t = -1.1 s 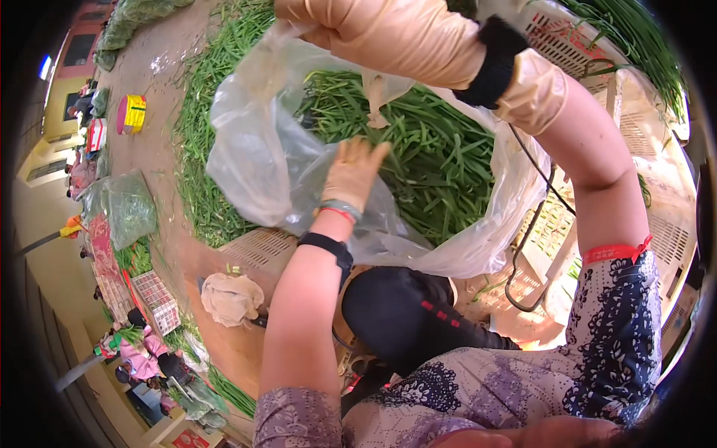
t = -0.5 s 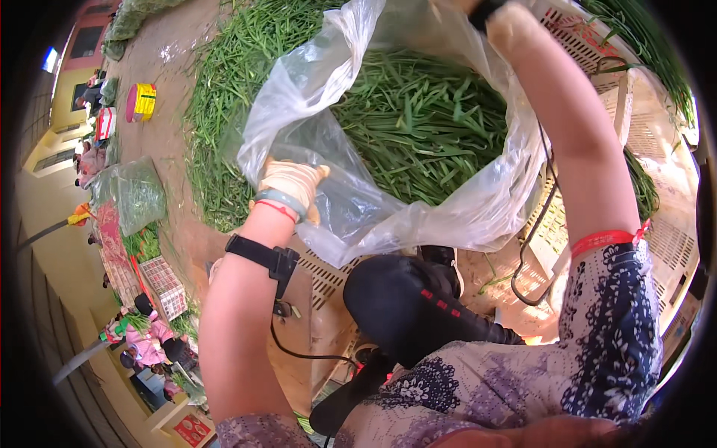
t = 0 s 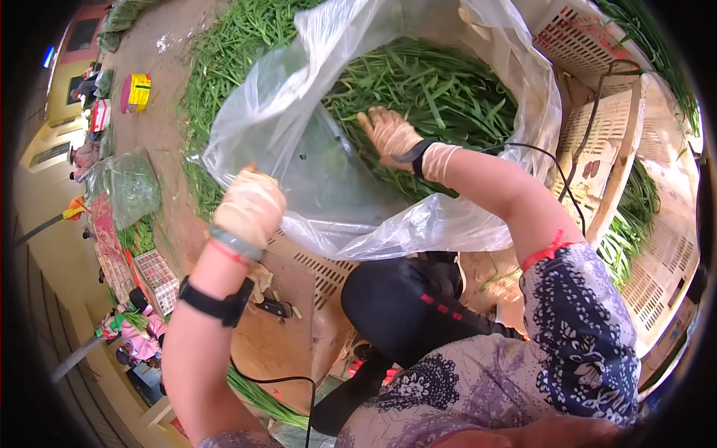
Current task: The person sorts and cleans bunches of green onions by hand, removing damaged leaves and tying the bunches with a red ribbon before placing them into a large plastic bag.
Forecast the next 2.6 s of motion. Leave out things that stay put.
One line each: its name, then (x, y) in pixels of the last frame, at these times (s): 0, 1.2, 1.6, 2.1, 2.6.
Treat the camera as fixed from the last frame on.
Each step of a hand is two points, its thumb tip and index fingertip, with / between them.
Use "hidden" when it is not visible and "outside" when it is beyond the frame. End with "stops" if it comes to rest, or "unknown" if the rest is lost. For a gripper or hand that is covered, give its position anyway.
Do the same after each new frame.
large clear plastic bag: (381, 140) (340, 159) (321, 161) (310, 158) (366, 142)
bunch of green onions: (423, 103) (401, 104) (396, 104) (392, 91) (409, 72)
left hand: (261, 193)/(258, 196) (263, 249)/(264, 255) (252, 238)/(253, 246) (233, 206)/(232, 203) (212, 176)/(216, 176)
right hand: (379, 150)/(365, 113) (390, 105)/(365, 83) (387, 92)/(366, 76) (400, 70)/(380, 55) (419, 72)/(408, 49)

